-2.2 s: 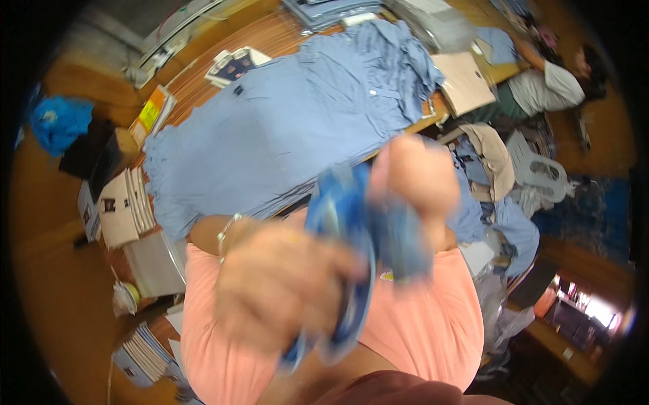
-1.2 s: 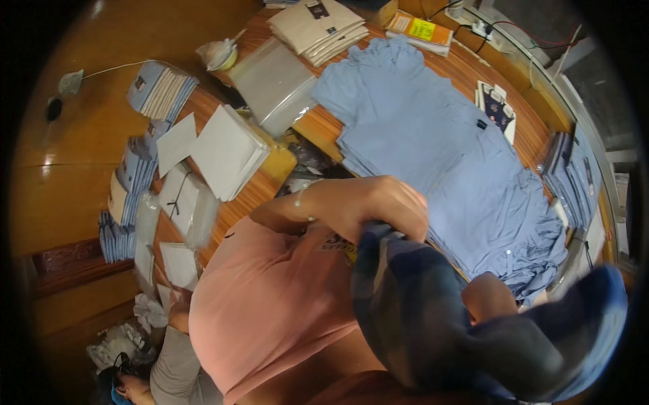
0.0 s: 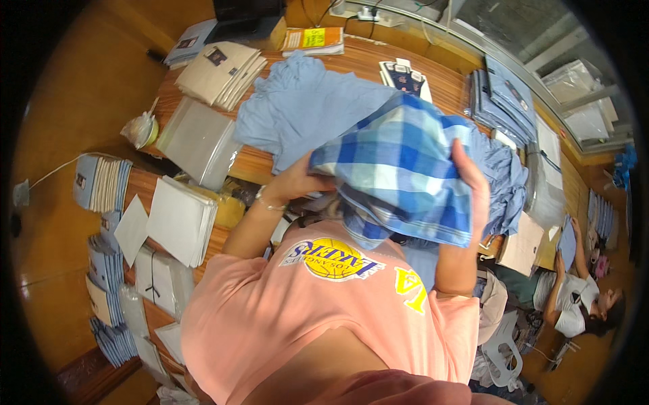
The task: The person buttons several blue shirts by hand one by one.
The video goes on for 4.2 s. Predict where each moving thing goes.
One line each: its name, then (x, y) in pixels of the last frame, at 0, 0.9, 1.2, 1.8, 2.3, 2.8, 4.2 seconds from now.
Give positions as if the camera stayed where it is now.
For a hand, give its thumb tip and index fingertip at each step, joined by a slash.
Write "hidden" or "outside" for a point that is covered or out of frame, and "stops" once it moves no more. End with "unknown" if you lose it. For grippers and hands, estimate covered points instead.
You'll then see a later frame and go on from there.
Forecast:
blue plaid cloth: (404, 170) (468, 333) (402, 326) (182, 67) outside outside hidden
left hand: (333, 190)/(344, 154) (291, 370)/(326, 401) (231, 334)/(244, 351) (191, 57)/(201, 42) outside unknown
right hand: (473, 148)/(448, 133) (488, 315)/(475, 316) (432, 280)/(402, 271) (352, 123)/(350, 119) (397, 154)/(392, 153) (413, 178)/(410, 177) (429, 172)/(433, 163)

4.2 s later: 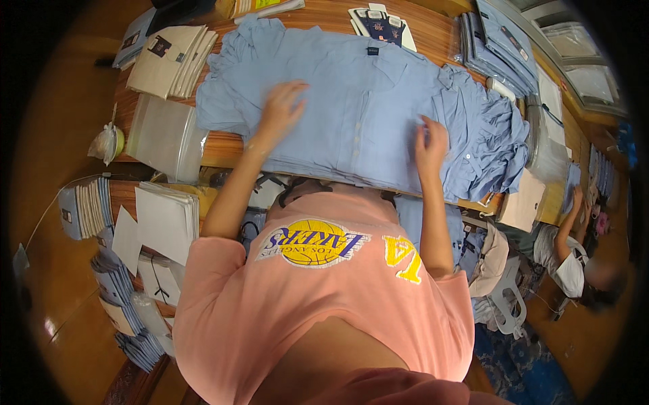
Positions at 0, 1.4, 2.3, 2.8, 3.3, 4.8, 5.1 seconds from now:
light blue button-up shirt: (357, 106) (440, 79) (425, 82) (406, 108) (403, 111) (406, 110) (413, 112)
left hand: (304, 103)/(308, 87) (455, 19)/(456, 18) (399, 109)/(398, 102) (364, 150)/(364, 140) (363, 150)/(364, 140) (365, 150)/(366, 142) (356, 155)/(362, 143)
right hand: (419, 129)/(422, 119) (507, 89)/(525, 82) (442, 123)/(440, 120) (403, 163)/(407, 159) (402, 165)/(406, 162) (401, 164)/(406, 161) (401, 182)/(410, 169)

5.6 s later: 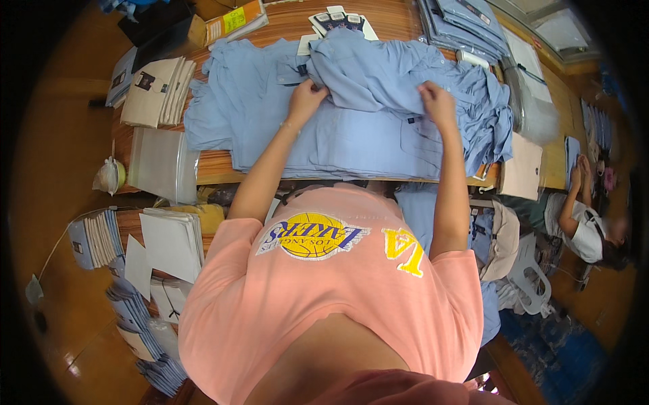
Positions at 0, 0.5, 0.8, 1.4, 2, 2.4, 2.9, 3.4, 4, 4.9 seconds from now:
light blue button-up shirt: (370, 76) (348, 99) (345, 106) (354, 110) (351, 110) (352, 114) (448, 247) (529, 351) (419, 210) (419, 210)
left hand: (326, 86)/(318, 81) (254, 48)/(236, 43) (272, 114)/(257, 122) (261, 110)/(250, 119) (261, 129)/(250, 131) (258, 127)/(261, 128) (364, 82)/(370, 43) (501, 197)/(503, 195) (392, 186)/(389, 173) (322, 158)/(331, 145)
right hand: (417, 89)/(422, 88) (455, 129)/(457, 126) (436, 140)/(439, 136) (338, 318)/(340, 322) (455, 136)/(456, 129) (434, 138)/(440, 137) (509, 372)/(519, 361) (490, 346)/(491, 344) (462, 282)/(463, 277) outside/(330, 402)

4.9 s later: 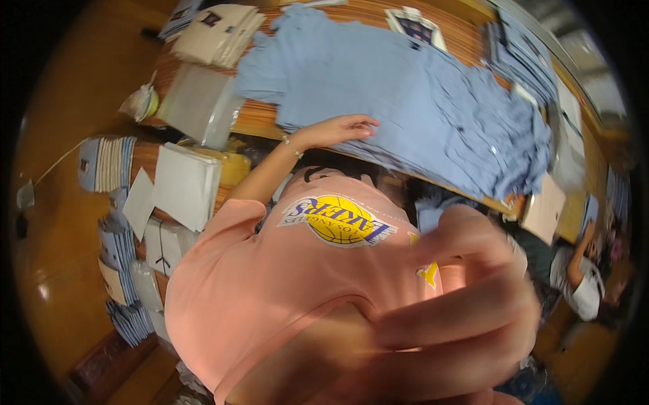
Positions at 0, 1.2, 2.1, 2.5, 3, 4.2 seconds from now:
light blue button-up shirt: (390, 101) (390, 101) (387, 111) (381, 108) (381, 107) (386, 119)
left hand: (367, 135)/(377, 127) (292, 88)/(302, 83) (286, 122)/(280, 121) (283, 118)/(278, 119) (282, 123)/(279, 124) (399, 99)/(401, 93)
right hand: (462, 393)/(406, 353) (422, 173)/(428, 178) (472, 199)/(469, 203) (458, 188)/(464, 188) (451, 183)/(458, 187) (405, 96)/(407, 93)

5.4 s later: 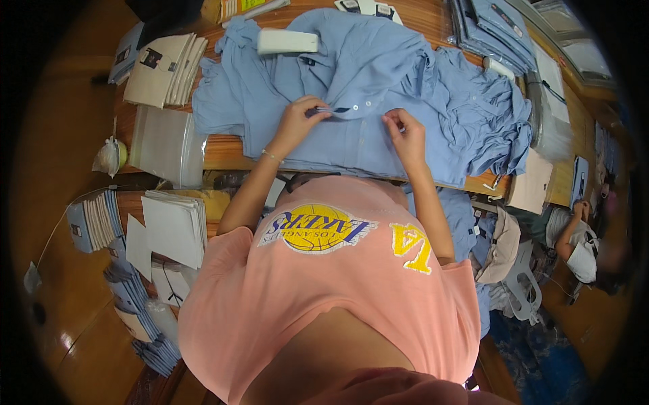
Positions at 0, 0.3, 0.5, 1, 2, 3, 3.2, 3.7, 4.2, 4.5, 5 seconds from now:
light blue button-up shirt: (355, 69) (355, 66) (352, 63) (359, 80) (353, 80) (354, 77) (355, 73) (292, 114) (352, 80) (355, 75) (337, 77)
left hand: (328, 116)/(326, 110) (325, 116)/(323, 108) (323, 111)/(319, 103) (329, 132)/(326, 121) (324, 133)/(323, 124) (313, 147)/(310, 140) (306, 158)/(307, 150) (154, 112)/(157, 89) (254, 64)/(252, 60) (314, 117)/(310, 128) (228, 108)/(230, 104)
right hand: (384, 128)/(385, 119) (353, 111)/(353, 103) (361, 106)/(364, 99) (373, 133)/(378, 129) (368, 135)/(371, 129) (393, 108)/(393, 96) (420, 67)/(421, 60) (373, 133)/(371, 123) (498, 107)/(494, 104) (449, 76)/(456, 76) (417, 62)/(423, 74)

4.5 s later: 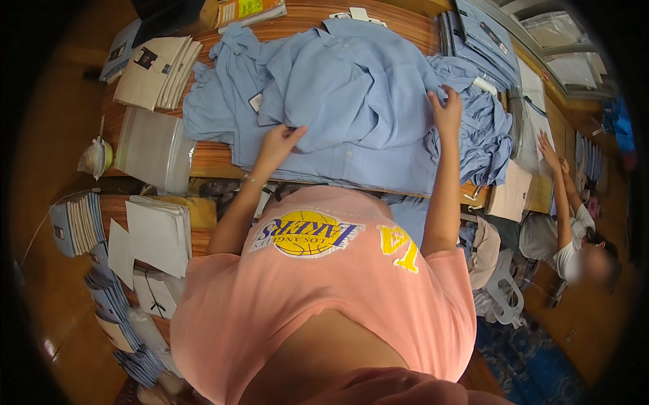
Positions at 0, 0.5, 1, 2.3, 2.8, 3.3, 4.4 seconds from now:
light blue button-up shirt: (345, 89) (326, 90) (330, 99) (356, 128) (360, 129) (360, 128) (359, 118)
left hand: (303, 128)/(298, 139) (219, 116)/(221, 111) (196, 90)/(217, 82) (248, 198)/(248, 189) (358, 94)/(356, 89) stops
right hand: (434, 91)/(441, 91) (403, 77)/(408, 89) (451, 59)/(441, 57) (442, 217)/(441, 212) (377, 95)/(377, 92) stops

